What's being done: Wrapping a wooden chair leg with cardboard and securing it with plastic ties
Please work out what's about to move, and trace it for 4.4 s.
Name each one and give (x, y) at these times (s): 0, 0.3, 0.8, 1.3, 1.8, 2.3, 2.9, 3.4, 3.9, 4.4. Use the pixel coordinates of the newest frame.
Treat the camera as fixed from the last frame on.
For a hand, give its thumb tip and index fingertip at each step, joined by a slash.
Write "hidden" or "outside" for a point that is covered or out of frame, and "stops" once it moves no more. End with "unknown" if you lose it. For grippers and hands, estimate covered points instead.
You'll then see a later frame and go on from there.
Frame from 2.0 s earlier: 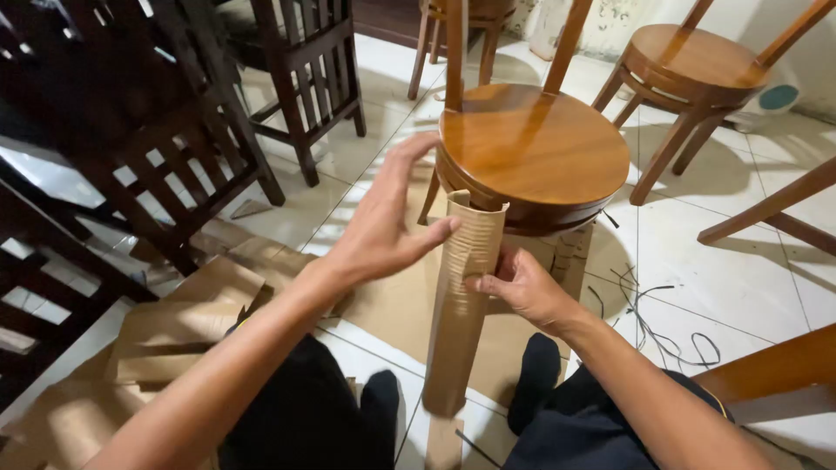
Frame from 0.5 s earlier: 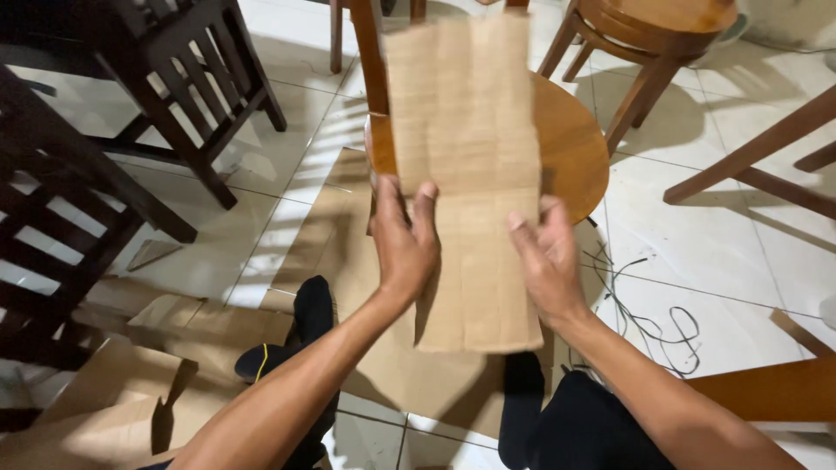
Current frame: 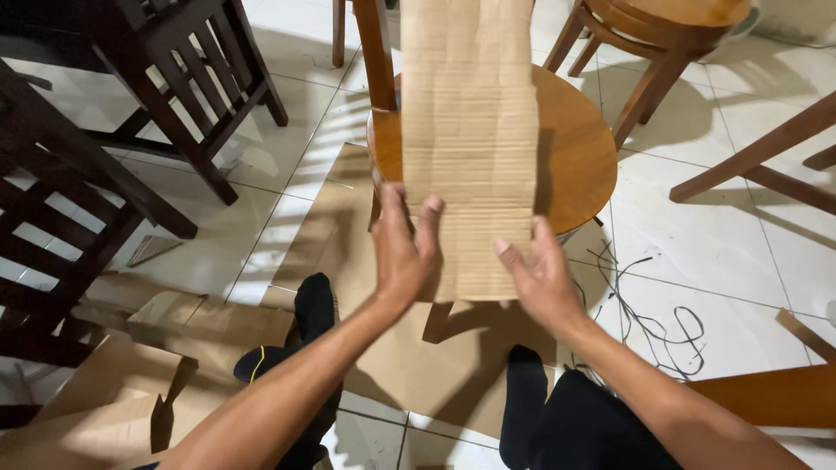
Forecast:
corrugated cardboard strip: (469, 146) (460, 147) (452, 265) (467, 313) (464, 308) (433, 283) (433, 261) (473, 244) (457, 170) (482, 161)
left hand: (436, 197)/(419, 194) (412, 191)/(403, 201) (423, 208)/(417, 204) (446, 240)/(443, 257) (434, 230)/(435, 255) (387, 212)/(398, 223) (393, 211)/(393, 223) (421, 248)/(423, 239) (419, 240)/(419, 232) (419, 243)/(416, 245)
right hand: (496, 239)/(505, 221) (481, 248)/(490, 232) (477, 245)/(478, 220) (523, 208)/(524, 184) (548, 202)/(539, 181) (483, 250)/(476, 244) (467, 289)/(461, 254) (510, 234)/(506, 217) (493, 282)/(489, 261) (487, 270)/(484, 256)

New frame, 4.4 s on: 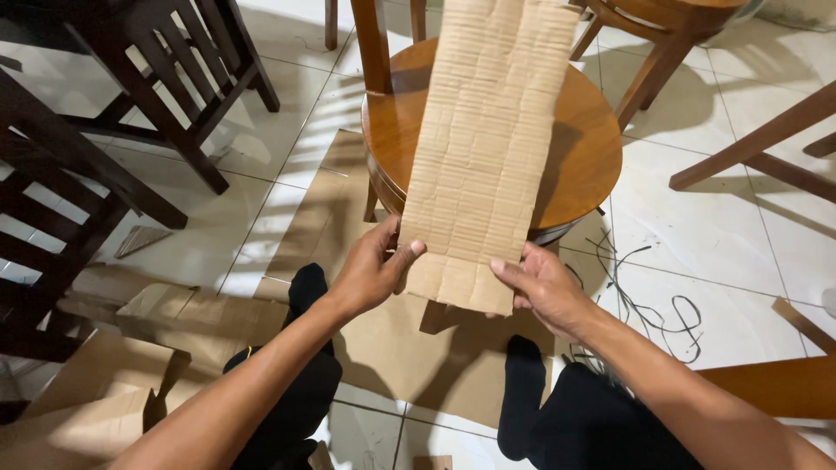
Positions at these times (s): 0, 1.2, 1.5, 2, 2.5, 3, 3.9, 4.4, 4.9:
corrugated cardboard strip: (485, 151) (464, 338) (444, 313) (441, 320) (437, 305) (430, 306) (439, 300) stops
left hand: (420, 237)/(417, 239) (434, 254)/(426, 256) (420, 238)/(413, 242) (403, 301)/(407, 297) (404, 280)/(410, 278) (405, 280)/(412, 278) (401, 271)/(409, 268) (403, 271)/(410, 262) (404, 271)/(409, 258)
right hand: (490, 264)/(486, 249) (507, 244)/(501, 247) (495, 254)/(490, 252) (495, 307)/(486, 305) (496, 298)/(487, 296) (494, 304)/(486, 300) (494, 292)/(488, 288) (496, 294)/(486, 289) (500, 289)/(487, 278)

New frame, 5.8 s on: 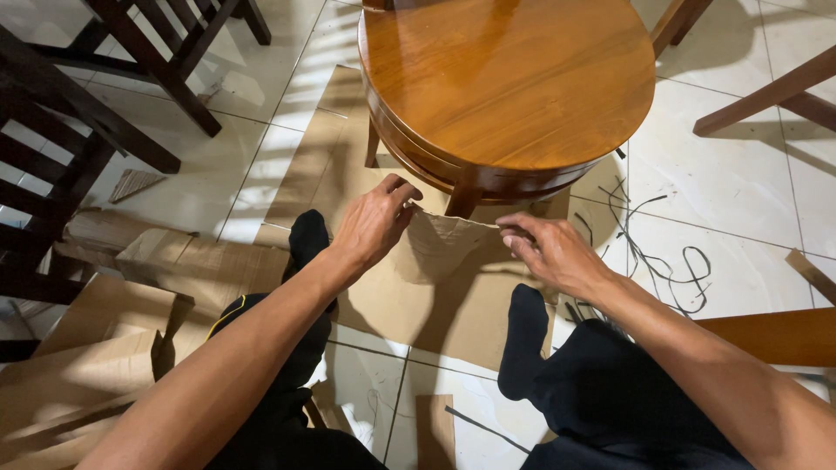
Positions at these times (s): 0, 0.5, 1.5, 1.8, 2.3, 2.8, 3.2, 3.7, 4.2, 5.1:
corrugated cardboard strip: (444, 243) (450, 239) (454, 235) (455, 235) (454, 233) (456, 233) (459, 229) (462, 232) (463, 227) (448, 235)
left hand: (411, 210)/(416, 199) (418, 209)/(424, 198) (415, 218)/(420, 190) (430, 227)/(417, 187) (428, 224)/(415, 183) (431, 226)/(413, 178) (436, 229)/(415, 177) (442, 239)/(420, 188) (468, 232)/(437, 192) (462, 258)/(433, 231)
right hand: (513, 241)/(500, 226) (511, 244)/(498, 219) (516, 240)/(504, 211) (512, 244)/(502, 213) (513, 245)/(502, 212) (510, 249)/(501, 211) (505, 250)/(498, 205) (503, 256)/(499, 208) (473, 259)/(499, 205) (440, 215)/(459, 205)

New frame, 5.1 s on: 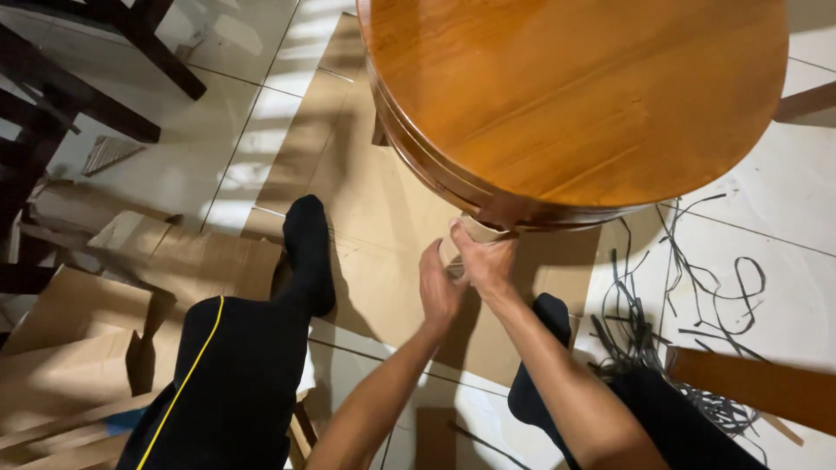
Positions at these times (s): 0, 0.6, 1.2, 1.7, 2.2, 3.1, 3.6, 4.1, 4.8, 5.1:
corrugated cardboard strip: (460, 253) (445, 261) (446, 268) (451, 264) (452, 269) (464, 222) (464, 208) (466, 217) (470, 270) (477, 247)
left hand: (474, 275)/(441, 242) (456, 281)/(448, 266) (457, 288)/(437, 262) (444, 287)/(429, 263) (435, 282)/(435, 252) (495, 204)/(460, 186) (498, 211)/(476, 193) (503, 215)/(483, 194) (495, 250)/(451, 206) (449, 292)/(436, 250)
right hand: (451, 230)/(475, 216) (442, 251)/(463, 225) (442, 249)/(456, 222) (430, 280)/(486, 271) (428, 292)/(446, 294) (471, 260)/(456, 261) (491, 262)/(472, 251) (472, 259)/(463, 240) outside/(487, 447) outside

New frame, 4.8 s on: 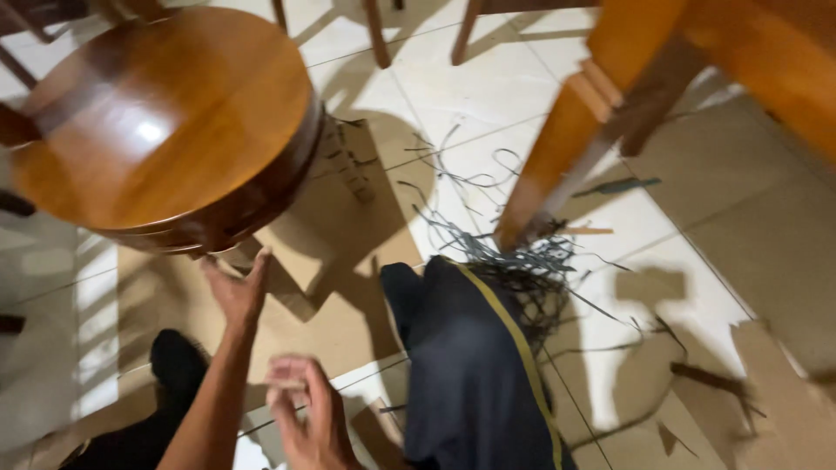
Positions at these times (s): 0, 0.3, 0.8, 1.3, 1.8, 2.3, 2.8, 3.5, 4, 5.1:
corrugated cardboard strip: (272, 278) (277, 261) (277, 261) (277, 261) (277, 261) (277, 261) (277, 261) (277, 261) (277, 261) (245, 236)
dark plastic tie: hidden hidden hidden hidden (567, 293) (521, 209) (261, 231) (281, 306) (292, 337) (252, 248)
left hand: (265, 252)/(217, 244) (268, 304)/(249, 282) (215, 318)/(214, 290) (190, 328)/(185, 311) (191, 321)/(187, 302) (198, 320)/(202, 304) (225, 257)/(234, 266) (237, 286)/(243, 299) (221, 303)/(227, 302) (266, 243)/(251, 230)
right hand: (272, 392)/(271, 369) outside (545, 307)/(541, 299) (549, 293)/(546, 290) (559, 303)/(558, 306) (531, 218)/(528, 208) (267, 222)/(265, 225) (274, 297)/(266, 284) (271, 307)/(268, 307) (239, 245)/(266, 225)

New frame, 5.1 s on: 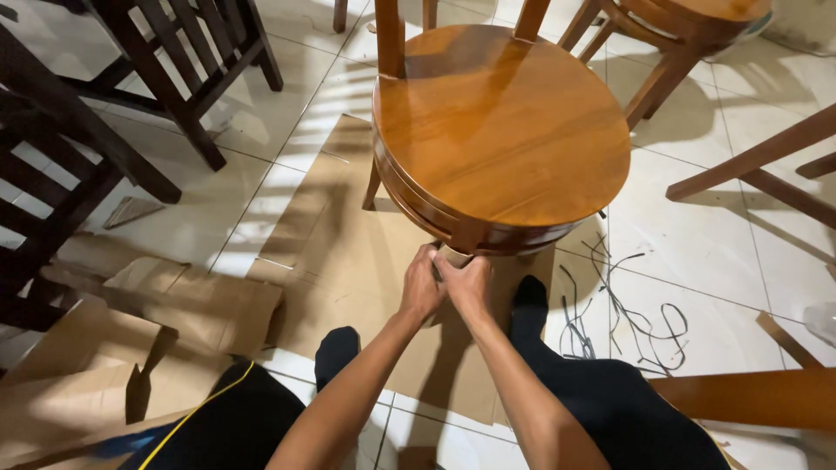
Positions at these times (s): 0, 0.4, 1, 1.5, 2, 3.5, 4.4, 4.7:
corrugated cardboard strip: (449, 262) (446, 291) (442, 295) (449, 294) (455, 275) stops
dark plastic tie: (436, 269) (437, 274) (436, 258) (412, 242) (425, 260) (441, 298) (457, 287) (459, 285)
left hand: (452, 273)/(444, 253) (456, 284)/(443, 260) (435, 247)/(439, 243) (425, 244)/(429, 247) (430, 258)/(431, 259) (462, 312)/(468, 310) (447, 274)/(440, 290) (450, 273)/(443, 297)
right hand: (432, 262)/(456, 255) (434, 267)/(449, 256) (439, 269)/(447, 266) (432, 264)/(452, 249) (473, 279)/(462, 274) (448, 295)/(439, 280) (457, 293)/(455, 292) (456, 290)/(455, 292)

